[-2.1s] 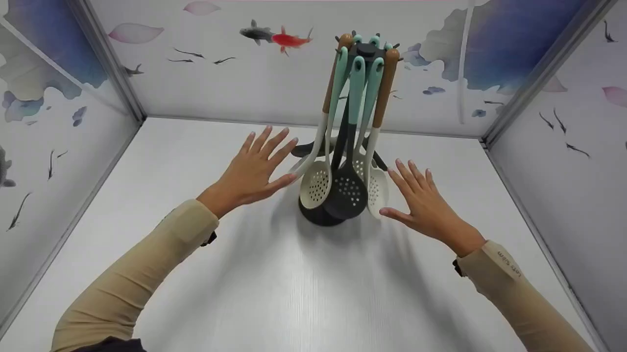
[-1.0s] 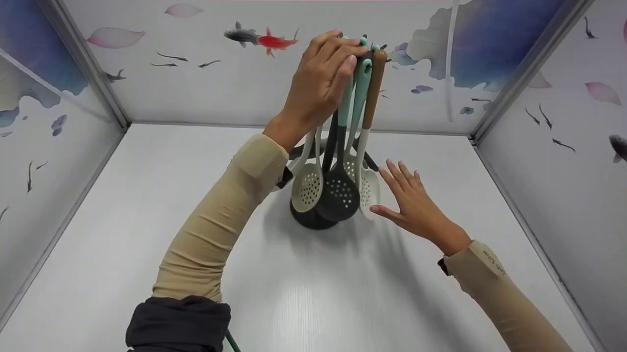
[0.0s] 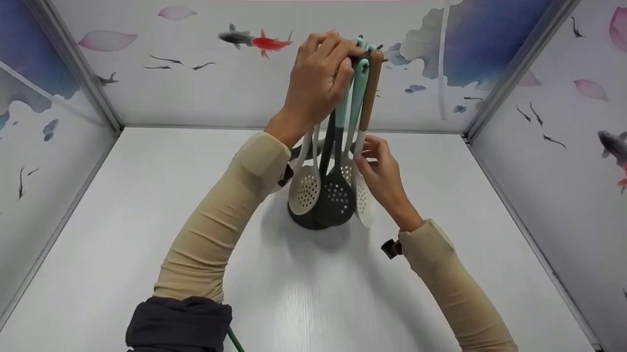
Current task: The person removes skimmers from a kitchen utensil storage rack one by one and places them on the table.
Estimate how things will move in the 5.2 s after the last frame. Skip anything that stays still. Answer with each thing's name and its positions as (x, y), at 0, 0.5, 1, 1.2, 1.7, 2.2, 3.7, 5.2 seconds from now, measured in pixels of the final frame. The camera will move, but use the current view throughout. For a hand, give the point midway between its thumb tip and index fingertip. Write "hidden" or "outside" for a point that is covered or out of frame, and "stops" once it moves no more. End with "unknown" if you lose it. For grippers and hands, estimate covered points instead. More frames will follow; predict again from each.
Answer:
white skimmer with wooden handle: (360, 143) (362, 144) (362, 143) (365, 143) (384, 155) (388, 177) (366, 199) (369, 209)
right hand: (363, 148) (363, 152) (362, 150) (366, 149) (383, 164) (388, 181) (366, 213) (356, 147)

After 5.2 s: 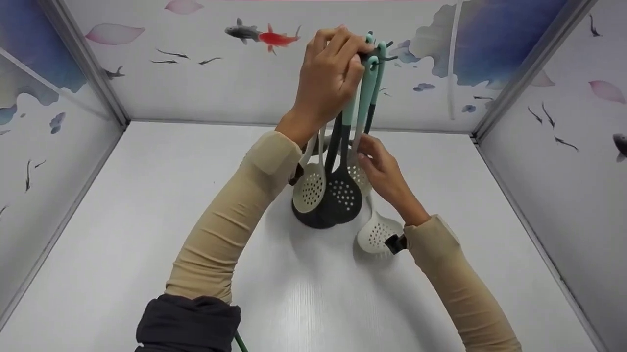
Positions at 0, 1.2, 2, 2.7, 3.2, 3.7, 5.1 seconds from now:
cream skimmer with teal handle: (358, 137) (373, 147) (379, 152) (422, 148) (424, 181) (418, 193) (404, 195)
right hand: (363, 146) (377, 160) (385, 163) (422, 160) (427, 181) (419, 196) (402, 209)

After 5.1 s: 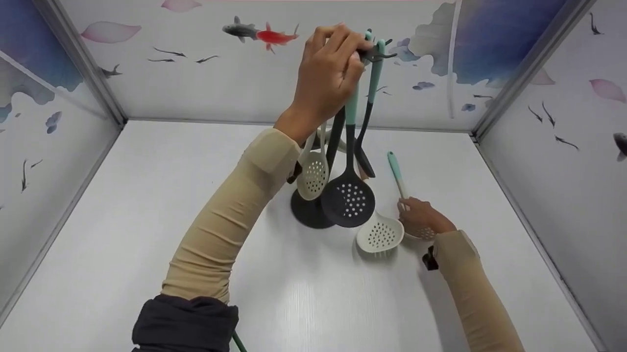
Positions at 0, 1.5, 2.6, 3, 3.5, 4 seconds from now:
black skimmer with teal handle: (350, 142) (377, 141) (465, 163) (465, 175) (449, 189) (442, 197)
right hand: (401, 209) (370, 170) (468, 178) (465, 197) (449, 211) (443, 218)

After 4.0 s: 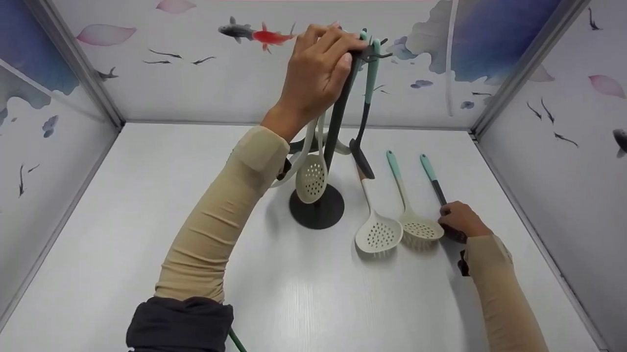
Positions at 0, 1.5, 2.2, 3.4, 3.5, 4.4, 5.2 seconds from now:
black skimmer with teal handle: (366, 112) (366, 116) (376, 122) (443, 147) (452, 158) (492, 200) hidden
right hand: (443, 217) (363, 144) (375, 150) (448, 161) (460, 169) (493, 211) unknown

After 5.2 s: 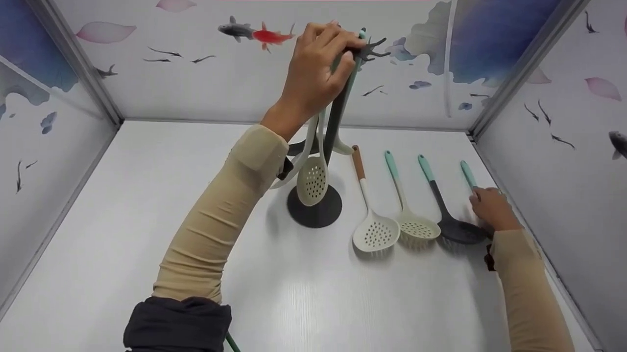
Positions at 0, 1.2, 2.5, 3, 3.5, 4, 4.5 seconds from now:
cream skimmer with teal handle: (320, 130) (320, 130) (323, 131) (318, 130) (274, 154) (260, 178) (262, 186)
left hand: (362, 53) (358, 50) (327, 123) (323, 124) (280, 141) (264, 164) (271, 176)

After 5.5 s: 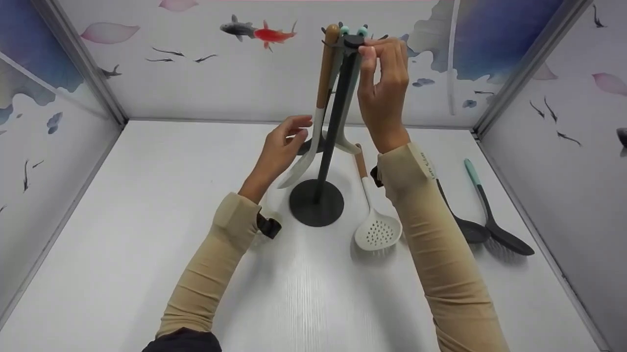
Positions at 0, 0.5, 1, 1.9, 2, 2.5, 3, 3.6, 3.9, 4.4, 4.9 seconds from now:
white skimmer with wooden handle: (319, 116) (319, 120) (318, 122) (278, 123) (269, 125) (220, 143) (210, 163) (217, 181) (223, 186) (225, 188) (235, 146)
left hand: (312, 127) (321, 128) (321, 132) (285, 130) (275, 131) (226, 139) (217, 163) (227, 184) (232, 193) (238, 187) (268, 158)

